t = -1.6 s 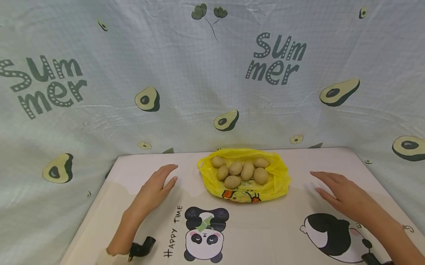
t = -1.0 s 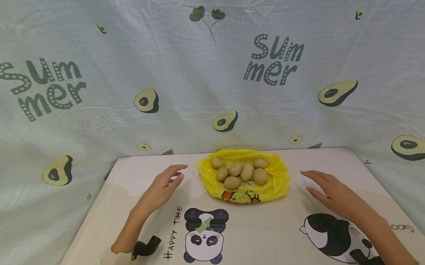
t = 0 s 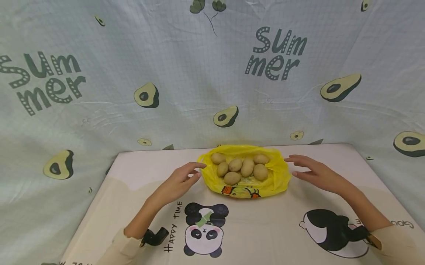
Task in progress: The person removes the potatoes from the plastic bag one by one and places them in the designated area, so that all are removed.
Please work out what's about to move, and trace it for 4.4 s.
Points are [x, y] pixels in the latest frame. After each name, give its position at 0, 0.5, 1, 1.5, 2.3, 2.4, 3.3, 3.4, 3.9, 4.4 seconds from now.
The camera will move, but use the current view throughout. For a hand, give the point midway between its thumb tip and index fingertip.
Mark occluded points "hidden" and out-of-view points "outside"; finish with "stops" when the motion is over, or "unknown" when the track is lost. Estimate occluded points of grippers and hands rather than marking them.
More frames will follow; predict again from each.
left hand: [201, 171] [209, 170] [212, 165] [215, 164] [222, 165] [222, 165] [223, 167] [223, 167] [222, 170] [222, 173]
right hand: [286, 166] [281, 164] [275, 163] [277, 164] [278, 169] stops

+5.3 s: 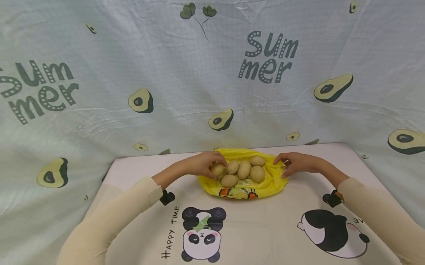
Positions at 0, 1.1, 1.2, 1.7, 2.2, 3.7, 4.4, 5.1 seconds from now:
potato: [218, 169] [210, 169] [210, 168] [208, 167] [204, 171] [191, 176] [185, 174] [176, 171]
left hand: [219, 173] [214, 172] [214, 171] [211, 170] [210, 173] [192, 178] [187, 176] [177, 173]

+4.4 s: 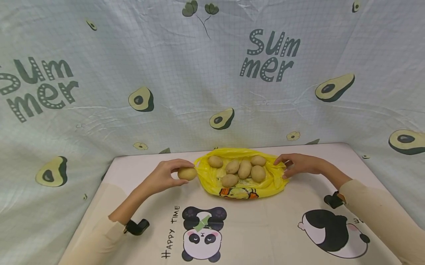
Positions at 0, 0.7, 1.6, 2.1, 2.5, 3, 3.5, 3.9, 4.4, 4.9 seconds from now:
potato: [187, 173] [177, 170] [161, 164] [153, 160] stops
left hand: [188, 175] [178, 172] [161, 165] [153, 160] [150, 161] [152, 163] [153, 163] [152, 163] [164, 154] [197, 158]

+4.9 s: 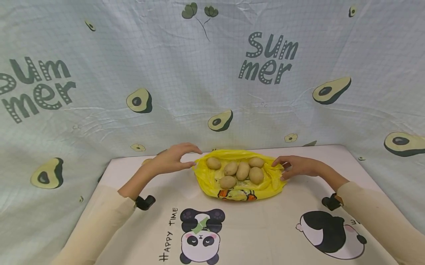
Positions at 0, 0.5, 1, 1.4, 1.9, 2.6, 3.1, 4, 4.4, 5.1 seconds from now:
potato: [213, 163] [213, 163] [213, 163] [213, 163] [215, 165] [217, 162] [220, 161] [211, 161] [200, 158] [186, 157]
left hand: [196, 160] [213, 161] [216, 161] [216, 163] [214, 167] [216, 165] [220, 164] [214, 164] [203, 160] [189, 160]

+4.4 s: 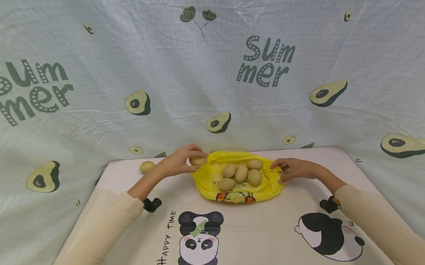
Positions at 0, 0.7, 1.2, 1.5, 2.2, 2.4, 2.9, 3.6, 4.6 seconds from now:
potato: [198, 160] [184, 159] [176, 159] [172, 159] [166, 162] [166, 162] stops
left hand: [201, 162] [186, 162] [178, 162] [175, 162] [168, 165] stops

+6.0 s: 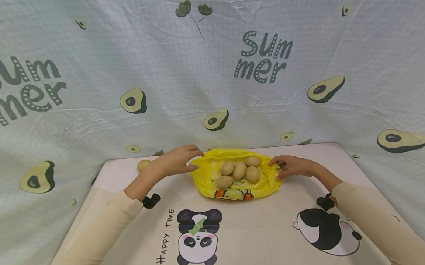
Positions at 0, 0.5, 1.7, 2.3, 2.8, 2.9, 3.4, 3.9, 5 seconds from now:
potato: [224, 181] [224, 181] [224, 181] [224, 183] [222, 183] [221, 183] [221, 179] [220, 178] [206, 176]
left hand: [198, 163] [215, 175] [225, 184] [223, 187] [222, 187] [221, 187] [221, 184] [221, 185] [207, 182]

